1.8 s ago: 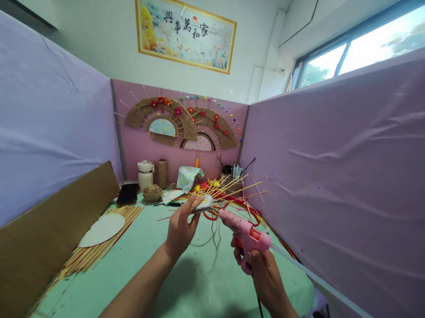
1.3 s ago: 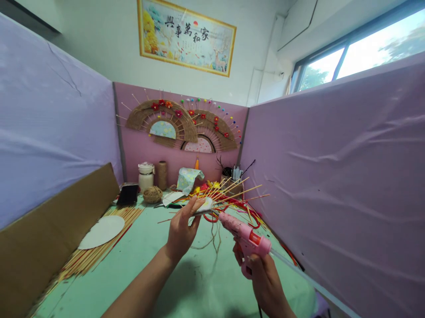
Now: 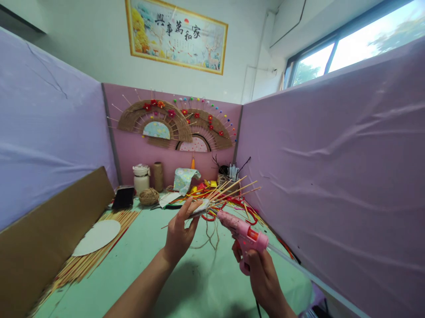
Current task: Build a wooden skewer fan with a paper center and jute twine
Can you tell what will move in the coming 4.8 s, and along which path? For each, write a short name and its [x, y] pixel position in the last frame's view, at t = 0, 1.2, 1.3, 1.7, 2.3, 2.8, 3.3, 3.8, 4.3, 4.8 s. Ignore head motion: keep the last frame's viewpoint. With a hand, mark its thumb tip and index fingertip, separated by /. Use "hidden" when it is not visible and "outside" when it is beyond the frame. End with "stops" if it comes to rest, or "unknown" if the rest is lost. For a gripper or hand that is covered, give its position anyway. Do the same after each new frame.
wooden skewer fan with paper center: [203, 206] [193, 199] [193, 199] [196, 201] [194, 201] [195, 203] [194, 200] [190, 201] [191, 203] [193, 203]
pink hot glue gun: [245, 236] [243, 244] [242, 244] [240, 255] stops
strand of jute twine: [210, 238] [210, 238] [210, 238] [210, 238] [207, 236] [207, 236] [208, 236] [206, 239] [192, 253] [192, 253]
left hand: [198, 216]/[191, 197] [190, 207]/[176, 190] [190, 207]/[176, 189] [193, 210]/[181, 191] [193, 210]/[182, 192] [195, 212]/[186, 194] [191, 207]/[180, 190] [189, 204]/[178, 190] [193, 211]/[183, 196] [193, 213]/[188, 200]
right hand: [248, 245]/[234, 248] [249, 248]/[247, 248] [249, 250]/[248, 249] [199, 232]/[204, 214] [204, 202]/[205, 205] [205, 198]/[208, 198] [208, 197]/[210, 199] [211, 199]/[211, 196] [196, 212]/[195, 201] [198, 213]/[194, 201]

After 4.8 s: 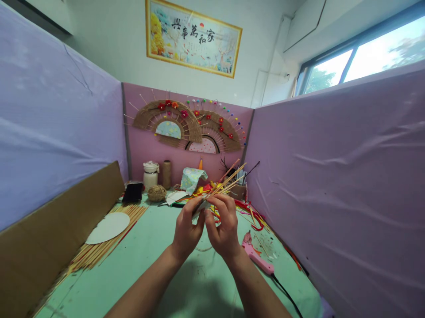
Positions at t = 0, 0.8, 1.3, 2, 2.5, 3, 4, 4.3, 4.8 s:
wooden skewer fan with paper center: [205, 202] [203, 204] [204, 204] [204, 201] [199, 203] [201, 201] [181, 215] [175, 219] [173, 216]
strand of jute twine: [205, 250] [201, 252] [203, 250] [204, 249] [214, 239] [213, 240] [195, 238] [194, 243] [195, 243]
left hand: [203, 212]/[200, 199] [203, 212]/[196, 198] [204, 212]/[197, 197] [203, 206]/[191, 191] [199, 203]/[195, 194] [201, 204]/[198, 195] [180, 222]/[180, 215] [176, 222]/[177, 216] [178, 223]/[172, 211]
right hand: [209, 212]/[206, 200] [208, 218]/[208, 205] [212, 220]/[214, 205] [214, 220]/[217, 209] [222, 227]/[224, 230] [220, 227]/[218, 225] [205, 213]/[205, 219] [205, 215]/[203, 221] [209, 216]/[207, 220]

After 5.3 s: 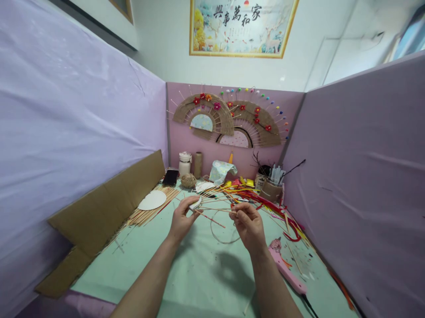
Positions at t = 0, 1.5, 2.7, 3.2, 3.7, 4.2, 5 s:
wooden skewer fan with paper center: [198, 202] [201, 204] [185, 199] stops
left hand: [201, 210]/[199, 199] [202, 210]/[201, 200] [184, 201]/[184, 197] [186, 202]/[186, 199] [187, 202]/[188, 199] [188, 202]/[187, 199] [182, 199]/[181, 196]
right hand: [238, 211]/[237, 209] [234, 204]/[239, 202] [217, 215]/[220, 211] [219, 214]/[222, 210] [220, 210]/[224, 208] [236, 212]/[235, 207] [224, 209]/[223, 203]

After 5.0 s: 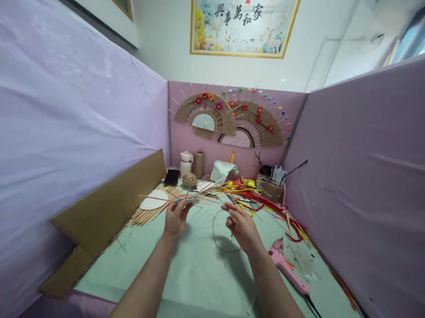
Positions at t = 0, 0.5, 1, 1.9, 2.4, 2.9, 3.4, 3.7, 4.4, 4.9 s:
wooden skewer fan with paper center: [188, 200] [187, 202] [187, 202] [183, 204] [186, 203] [180, 201] [186, 203] [183, 203] [194, 208] [197, 210]
strand of jute twine: [214, 228] [212, 231] [210, 236] [208, 234] [214, 224] [210, 227] [207, 232] [206, 231] [206, 229] [233, 237]
left hand: [185, 199]/[184, 196] [184, 198]/[181, 197] [180, 195]/[180, 197] [184, 200]/[179, 199] [189, 202]/[181, 197] [181, 198]/[175, 197] [180, 199]/[175, 199] [182, 199]/[177, 198] [202, 211]/[194, 202] [205, 213]/[198, 205]
right hand: [228, 209]/[226, 204] [217, 217]/[216, 212] [215, 218]/[214, 213] [217, 216]/[217, 215] [231, 218]/[226, 209] [221, 210]/[220, 206] [211, 226]/[209, 227] [217, 220]/[217, 223] [201, 230]/[204, 207] [204, 227]/[204, 210]

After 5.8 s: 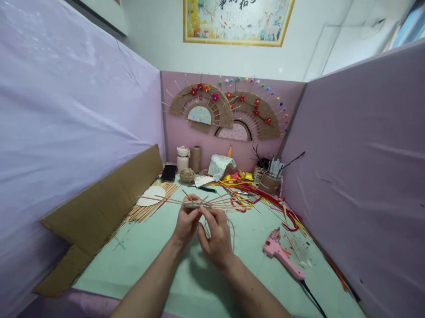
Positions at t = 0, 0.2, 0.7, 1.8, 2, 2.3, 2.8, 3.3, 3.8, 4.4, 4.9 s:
wooden skewer fan with paper center: [195, 205] [194, 206] [191, 205] [193, 200] [195, 202] [192, 201] [183, 196] [189, 198] [179, 196] [180, 198] [193, 204]
strand of jute twine: [232, 230] [232, 229] [232, 230] [204, 224] [206, 227] [206, 225] [213, 223] [221, 219] [214, 221] [204, 223] [206, 224]
left hand: [203, 208]/[196, 199] [204, 209]/[198, 201] [192, 203]/[189, 198] [192, 197]/[188, 197] [199, 202]/[194, 200] [198, 203]/[194, 200] [188, 196]/[183, 195] [194, 201]/[190, 197] [182, 194]/[177, 194] [184, 196]/[179, 195] [201, 207]/[196, 199]
right hand: [202, 224]/[201, 205] [204, 222]/[203, 203] [201, 228]/[198, 211] [208, 216]/[207, 210] [209, 213]/[208, 212] [211, 214]/[210, 218] [224, 213]/[225, 215] [253, 186]/[245, 187] [223, 209]/[222, 215] [214, 223]/[218, 223] [200, 226]/[201, 204]

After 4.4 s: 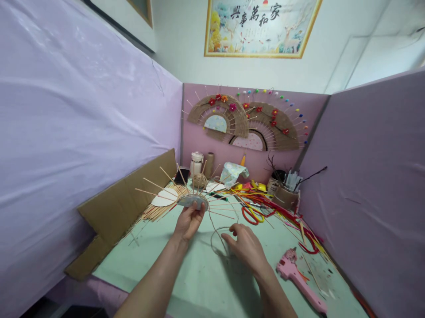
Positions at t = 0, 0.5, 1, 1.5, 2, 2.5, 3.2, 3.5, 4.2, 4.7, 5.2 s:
wooden skewer fan with paper center: [194, 201] [207, 209] [210, 213] [208, 212] [201, 205] [194, 202] [192, 199] [189, 198] [197, 200] [194, 198] [190, 197]
strand of jute twine: [216, 230] [221, 230] [222, 229] [223, 229] [215, 228] [215, 228] [216, 228] [221, 229] [233, 229] [230, 228] [223, 227]
left hand: [198, 200]/[193, 199] [214, 213]/[210, 204] [220, 217]/[216, 211] [217, 216]/[213, 208] [206, 206]/[201, 202] [199, 201]/[194, 199] [195, 198]/[192, 198] [192, 196]/[191, 193] [200, 200]/[197, 197] [196, 198]/[193, 193] [193, 196]/[190, 194]
right hand: [226, 231]/[230, 232] [212, 232]/[216, 210] [214, 229]/[216, 211] [217, 228]/[219, 211] [223, 229]/[221, 221] [209, 231]/[213, 222] [215, 229]/[215, 235] [225, 220]/[224, 220] [256, 211]/[255, 210] [241, 212]/[239, 215] [223, 224]/[219, 225]

